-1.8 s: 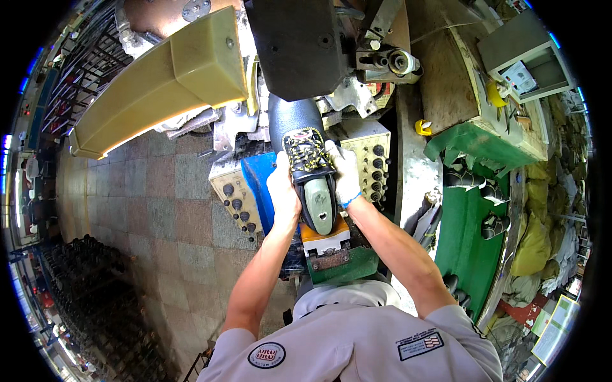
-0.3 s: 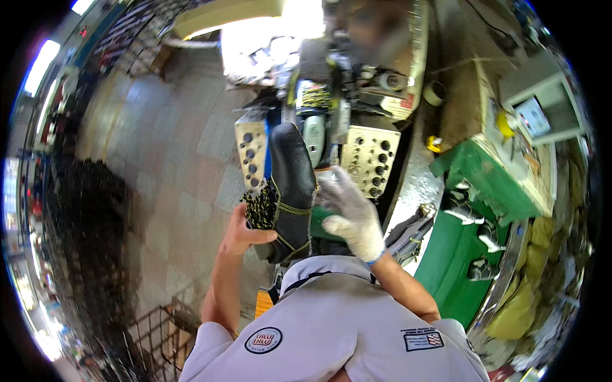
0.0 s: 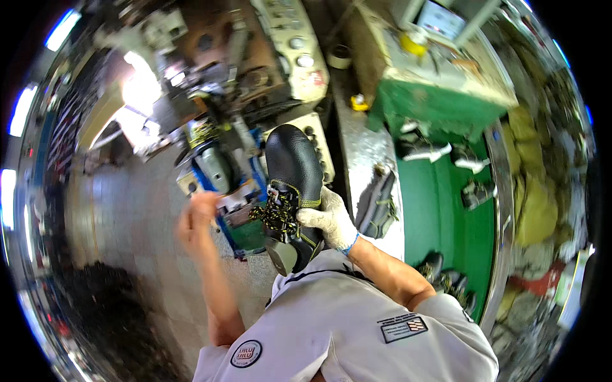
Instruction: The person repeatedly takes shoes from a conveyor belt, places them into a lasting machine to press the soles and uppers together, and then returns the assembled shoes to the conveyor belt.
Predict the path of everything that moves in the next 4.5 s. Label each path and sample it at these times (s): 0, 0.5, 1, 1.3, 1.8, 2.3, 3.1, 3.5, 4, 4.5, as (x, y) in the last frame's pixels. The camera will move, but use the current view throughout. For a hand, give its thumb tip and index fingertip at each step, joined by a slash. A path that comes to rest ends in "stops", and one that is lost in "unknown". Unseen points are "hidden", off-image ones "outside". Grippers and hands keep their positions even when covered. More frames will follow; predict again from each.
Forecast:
black shoe with yellow laces: (205, 148) (206, 145) (268, 190) (274, 205) (302, 203) (385, 194) (442, 239) (458, 283) (462, 262) hidden
black shoe with yellow laces: (292, 198) (369, 202) (381, 189) (375, 156) (367, 150) stops
black shoe with yellow laces: (424, 150) (424, 150) (424, 150) (424, 150) (424, 150) (424, 150) (424, 150) (424, 150) (421, 155) (357, 160)
left hand: (214, 208)/(205, 193) (212, 159)/(205, 152) (236, 225)/(264, 193) (240, 230)/(268, 212) (266, 230)/(286, 206) (328, 198)/(363, 211) (431, 221)/(424, 215) (380, 215)/(378, 208) (345, 229)/(343, 225) (320, 138)/(317, 131)
right hand: (296, 215)/(295, 185) (370, 214)/(374, 193) (384, 188)/(385, 183) (367, 160)/(396, 152) (363, 152)/(375, 157) (412, 176)/(389, 159) (445, 224)/(440, 210) (455, 252)/(464, 263) (413, 151)/(416, 160) (376, 169)/(363, 162)

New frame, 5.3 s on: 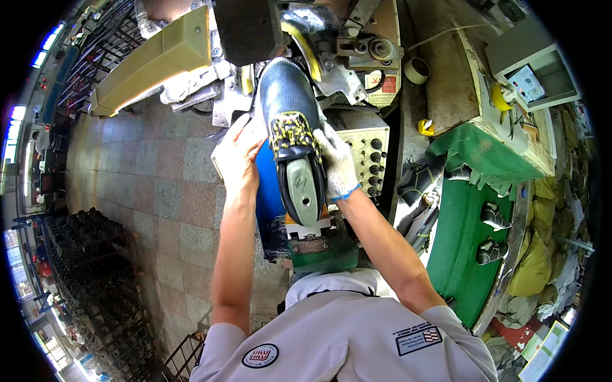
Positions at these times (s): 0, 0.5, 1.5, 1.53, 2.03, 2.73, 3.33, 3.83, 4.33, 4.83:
black shoe with yellow laces: (293, 138) (287, 135) (291, 137) (291, 138) (272, 137) hidden hidden (260, 139) hidden hidden
black shoe with yellow laces: (491, 251) (491, 251) (491, 251) (491, 251) (491, 251) (491, 251) (487, 252) (487, 201) (417, 196) (411, 215)
left hand: (254, 133)/(247, 118) (261, 137)/(287, 137) (272, 139)/(291, 136) (270, 138)/(290, 135) (247, 165)/(246, 154) (235, 146)/(223, 147) (246, 143)/(232, 147) (276, 154)/(259, 142) (381, 189)/(363, 152) (333, 181)/(325, 186)
right hand: (317, 132)/(313, 117) (309, 129)/(304, 126) (310, 128)/(305, 126) (310, 127)/(304, 126) (395, 183)/(391, 174) (477, 260)/(475, 272) (477, 255)/(478, 257) (465, 230)/(490, 226) (435, 222)/(457, 201) (427, 236)/(438, 216)

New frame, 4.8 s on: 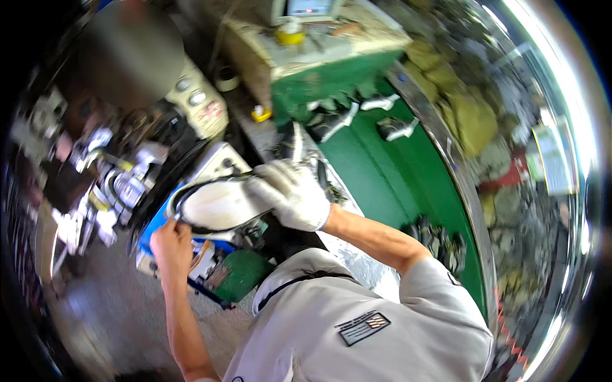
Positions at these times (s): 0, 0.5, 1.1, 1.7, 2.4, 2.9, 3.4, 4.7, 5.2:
black shoe with yellow laces: (229, 201) (237, 199) (198, 220) (171, 231) (144, 217) (141, 217) (145, 216) (212, 277) (221, 275)
left hand: (179, 224)/(181, 231) (173, 215)/(177, 227) (161, 228)/(168, 243) (135, 234)/(135, 214) (126, 224)/(121, 218) (132, 225)/(134, 217) (138, 227)/(141, 217) (174, 258)/(173, 251) (183, 249)/(183, 252)
right hand: (274, 199)/(258, 179) (280, 203)/(263, 180) (271, 206)/(242, 184) (225, 243)/(205, 227) (154, 197)/(152, 193) (151, 197)/(151, 190) (156, 197)/(155, 188) (229, 245)/(225, 244) (198, 244)/(197, 242)

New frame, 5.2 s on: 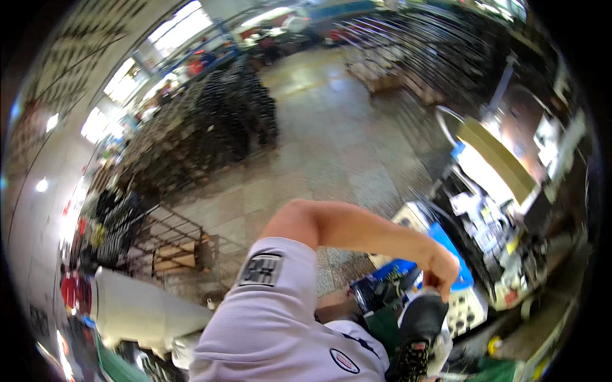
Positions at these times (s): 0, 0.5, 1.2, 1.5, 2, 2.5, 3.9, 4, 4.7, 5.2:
black shoe with yellow laces: (419, 336) (421, 311) (411, 302) (418, 293) (436, 298) (470, 265) (474, 252) (474, 254) (470, 256) (469, 257)
left hand: (446, 303)/(441, 299) (441, 284)/(441, 279) (426, 278)/(424, 272) (435, 260)/(430, 253) (441, 234)/(444, 239) (459, 229)/(464, 223) (461, 238)/(467, 246) (462, 239)/(468, 249) (457, 243)/(464, 254) (457, 249)/(463, 258)
right hand: (442, 312)/(439, 305) (427, 269)/(425, 265) (425, 261)/(421, 258) (427, 263)/(423, 261) (452, 299)/(458, 284) (486, 268)/(486, 258) (481, 261)/(485, 258) (482, 265)/(482, 260) (476, 269)/(471, 264) (476, 270)/(469, 267)

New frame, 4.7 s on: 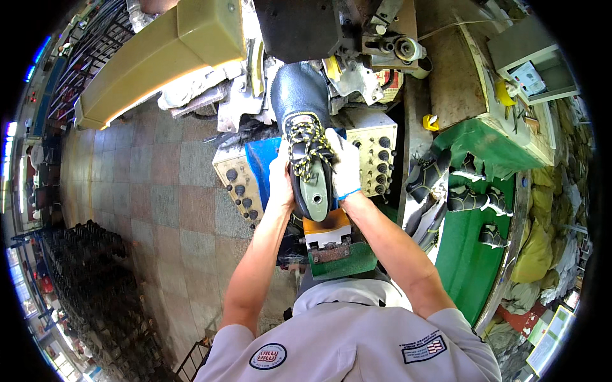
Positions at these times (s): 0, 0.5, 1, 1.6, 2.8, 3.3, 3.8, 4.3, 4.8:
black shoe with yellow laces: hidden hidden hidden hidden (301, 192) (272, 240) (365, 239) (409, 249) (432, 266)
left hand: (279, 143)/(301, 136) (286, 148)/(304, 140) (284, 144)/(301, 135) (288, 145)/(305, 143) (307, 196)/(286, 192) (264, 245)/(258, 229) (395, 233)/(392, 214) (455, 247)/(451, 230) (454, 253)/(451, 236)
right hand: (328, 131)/(319, 132) (331, 133)/(320, 138) (329, 130)/(323, 126) (328, 132)/(320, 135) (415, 197)/(410, 189) (402, 205)/(393, 186) (413, 210)/(397, 202) (471, 253)/(458, 226) (470, 251)/(460, 251)

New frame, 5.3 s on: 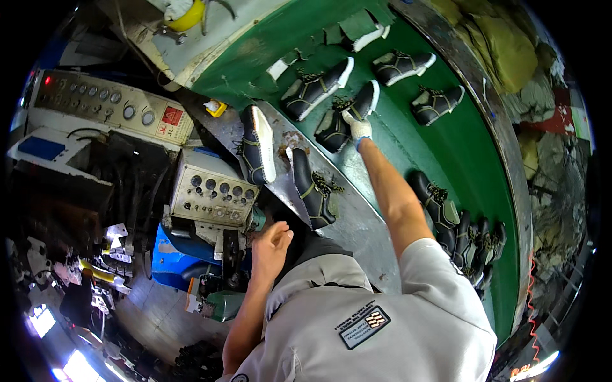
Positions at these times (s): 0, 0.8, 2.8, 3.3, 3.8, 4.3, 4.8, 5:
black shoe with yellow laces: hidden hidden hidden (210, 268) (212, 284) (198, 331) (380, 198) (415, 196)
black shoe with yellow laces: (346, 117) (172, 287) (132, 289) (137, 295) (137, 295) (137, 295) (142, 286) (145, 285)
left hand: (288, 233)/(283, 224) (163, 261)/(167, 258) (148, 277)/(150, 266) (224, 275)/(222, 276) (224, 292)/(222, 291) (197, 346)/(196, 325) (155, 284)/(149, 283) (152, 286)/(148, 285)
right hand: (345, 115)/(352, 119) (199, 249)/(195, 246) (142, 256)/(147, 253) (198, 231)/(201, 219) (194, 251)/(201, 232) (178, 316)/(173, 301) (345, 171)/(364, 171) (379, 148)/(398, 148)

